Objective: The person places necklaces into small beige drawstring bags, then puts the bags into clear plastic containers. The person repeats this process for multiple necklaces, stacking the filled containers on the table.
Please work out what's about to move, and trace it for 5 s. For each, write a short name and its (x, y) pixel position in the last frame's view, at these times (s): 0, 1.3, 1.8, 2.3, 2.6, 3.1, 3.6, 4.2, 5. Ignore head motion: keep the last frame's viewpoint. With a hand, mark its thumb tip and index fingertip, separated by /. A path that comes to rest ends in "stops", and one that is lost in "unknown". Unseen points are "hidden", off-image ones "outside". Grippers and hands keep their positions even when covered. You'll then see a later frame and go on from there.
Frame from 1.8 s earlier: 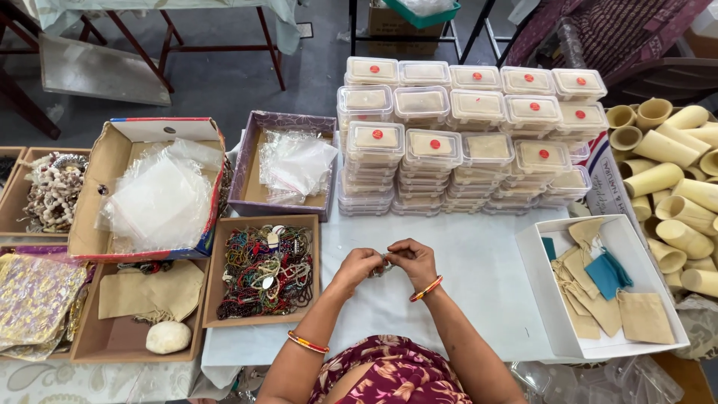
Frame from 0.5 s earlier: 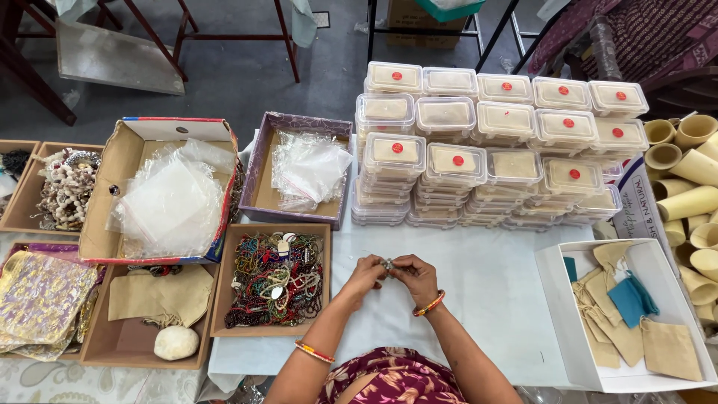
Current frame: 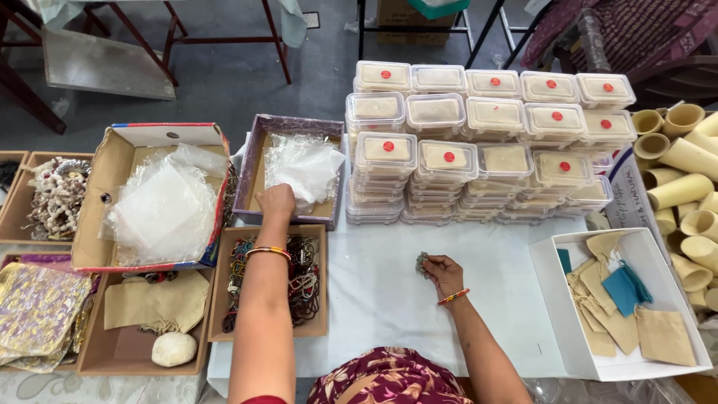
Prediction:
small green bead necklace: (422, 264) hidden (559, 329) (527, 322) (526, 325) (539, 314) (539, 314) (529, 305) (529, 309)
small clear plastic bag: (301, 180) (440, 272) (446, 277) (443, 277) (444, 273) (445, 243) (435, 279) (437, 279) (443, 258)
left hand: (286, 197)/(288, 197) (438, 269)/(434, 252) (433, 281)/(445, 260) (438, 286)/(452, 260) (435, 273)/(448, 256) (433, 270)/(433, 267) (449, 331)/(446, 299) (444, 320)/(439, 279) (440, 272)/(438, 261)
right hand: (427, 262)/(428, 256) (461, 278)/(451, 267) (464, 285)/(457, 279) (459, 277)/(458, 271) (461, 286)/(459, 280) (457, 271)/(453, 261) (447, 253)/(450, 253) (452, 306)/(449, 293) (449, 269)/(445, 259)

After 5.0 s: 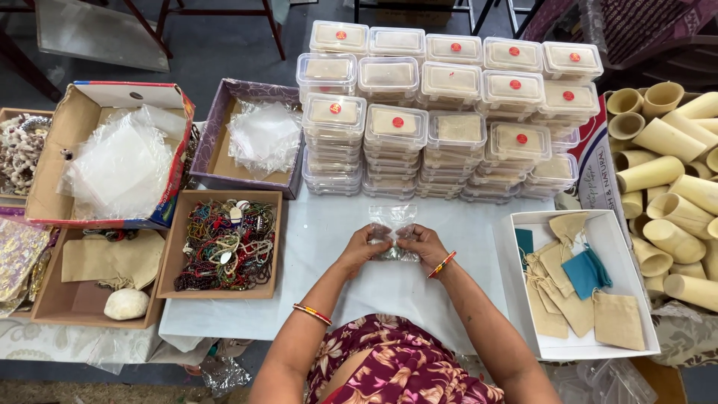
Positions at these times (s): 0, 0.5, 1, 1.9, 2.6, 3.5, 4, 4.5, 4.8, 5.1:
small green bead necklace: (395, 249) (382, 248) (388, 267) (386, 279) (390, 291) (393, 268) (376, 260) (380, 238) (397, 245) (390, 243)
small clear plastic bag: (394, 230) (387, 236) (393, 237) (403, 233) (401, 241) (384, 251) (368, 254) (384, 229) (401, 240) (392, 236)
beige drawstring bag: (568, 227) (568, 227) (568, 227) (568, 227) (568, 227) (568, 227) (535, 219) (375, 221) (381, 225) (388, 224)
left hand: (389, 243)/(389, 233) (379, 239)/(381, 235) (389, 260)/(393, 230) (391, 243)/(386, 235) (394, 242)/(393, 234) (389, 250)/(384, 245) (366, 250)/(362, 244) (376, 238)/(364, 226) (365, 234)/(367, 231) (376, 237)/(378, 233)
right hand: (400, 242)/(398, 231) (394, 256)/(391, 238) (391, 246)/(394, 234) (414, 232)/(410, 223) (403, 244)/(401, 234) (518, 225)/(523, 219) (525, 220)/(528, 216) (386, 231)/(383, 217) (406, 240)/(411, 229) (400, 245)/(403, 237)

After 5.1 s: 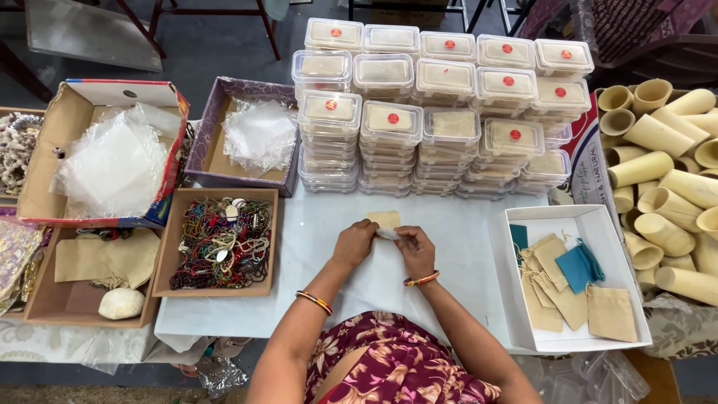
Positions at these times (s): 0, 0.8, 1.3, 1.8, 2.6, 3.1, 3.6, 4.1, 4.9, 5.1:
small green bead necklace: (389, 235) (381, 250) (376, 254) hidden hidden hidden hidden hidden hidden hidden
small clear plastic bag: (388, 233) (381, 250) (376, 253) hidden hidden hidden hidden hidden hidden hidden
beige drawstring bag: (384, 221) (371, 228) (356, 231) (364, 234) (364, 233) (368, 238) (365, 238) (378, 243) (362, 250) (362, 259)
left hand: (372, 234)/(374, 231) (373, 243)/(374, 234) (367, 245)/(367, 237) (371, 253)/(378, 244) (360, 254)/(364, 239) (351, 258)/(351, 255) (348, 264)/(351, 257) (379, 243)/(379, 236) (366, 262)/(358, 246) (368, 272)/(360, 254)
right hand: (396, 242)/(399, 234) (386, 251)/(391, 254) (381, 252)/(385, 254) (385, 250)/(389, 239) (378, 250)/(381, 238) (391, 261)/(393, 255) (391, 252)/(394, 250) (376, 258)/(389, 241) (369, 274)/(366, 257) (370, 268)/(368, 258)

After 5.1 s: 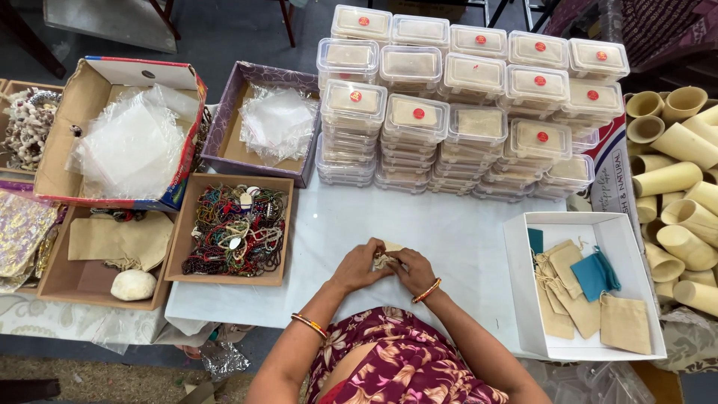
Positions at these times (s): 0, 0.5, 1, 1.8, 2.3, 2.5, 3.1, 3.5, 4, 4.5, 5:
beige drawstring bag: (387, 255) (389, 255) (383, 256) (366, 269) (357, 276) (360, 272) (367, 265) (371, 226) (377, 216) (372, 223) (412, 207)
clear plastic lidded container: hidden hidden hidden (504, 356) (491, 342) (485, 335) (465, 314) (389, 250) (386, 249) (379, 256) (380, 249)
left hand: (388, 267)/(380, 248) (386, 250)/(383, 245) (375, 259)/(380, 242) (369, 277)/(361, 267) (361, 284)/(351, 275) (365, 279)/(355, 271) (372, 271)/(362, 263) (368, 242)/(370, 233) (384, 271)/(381, 225) (370, 274)/(371, 234) (370, 266)/(372, 236)
right hand: (389, 264)/(388, 253) (393, 253)/(396, 249) (383, 264)/(393, 251) (481, 361)/(484, 359) outside/(505, 398) unknown

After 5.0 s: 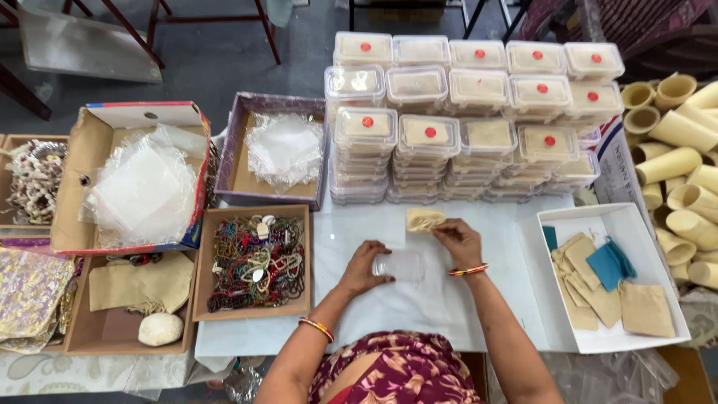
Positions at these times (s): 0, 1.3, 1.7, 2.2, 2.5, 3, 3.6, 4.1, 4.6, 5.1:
beige drawstring bag: (424, 220) (406, 261) (405, 264) (406, 265) (405, 273) (414, 286) (463, 293) (588, 168) stops
clear plastic lidded container: (398, 266) (404, 262) (403, 264) (406, 266) (405, 273) (413, 286) (463, 293) (588, 169) stops
left hand: (391, 284)/(389, 254) (391, 271)/(396, 246) (394, 283)/(396, 257) (397, 274)/(395, 251) (396, 282)/(387, 245) (416, 296)/(399, 278) (455, 305)/(449, 293) (429, 301)/(421, 281) (284, 266)/(277, 252) (282, 267)/(264, 253)
right hand: (436, 234)/(438, 226) (393, 293)/(399, 269) (406, 297)/(405, 278) (419, 279)/(425, 254) (424, 283)/(436, 250) (433, 295)/(431, 267) (478, 301)/(471, 273) (597, 188)/(611, 175) (527, 233)/(538, 218) (418, 268)/(417, 256)

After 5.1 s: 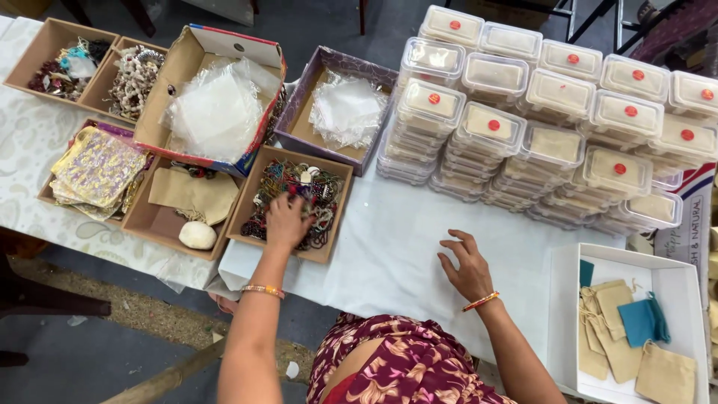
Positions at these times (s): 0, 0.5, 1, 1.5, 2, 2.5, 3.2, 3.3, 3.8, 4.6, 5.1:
tangled green and cream bead necklaces: hidden hidden (302, 209) (355, 211) (361, 211) (364, 224) (357, 224) (354, 227) (308, 205) (288, 206) (319, 194)
left hand: (313, 219)/(300, 201) (298, 186)/(285, 166) (324, 225)/(317, 213) (355, 211)/(357, 206) (351, 231)/(357, 209) (363, 223)/(368, 216) (340, 199)/(343, 210) (335, 197)/(337, 209) (292, 202)/(293, 183) (263, 194)/(257, 174) (310, 212)/(307, 206)
right hand: (440, 256)/(443, 244) (409, 254)/(412, 242) (401, 249)/(404, 238) (355, 228)/(361, 189) (406, 193)/(401, 201) (376, 231)/(380, 215) (402, 210)/(403, 206) (395, 214)/(399, 208) (330, 197)/(333, 193) (318, 188)/(327, 187) (392, 149)/(389, 147)

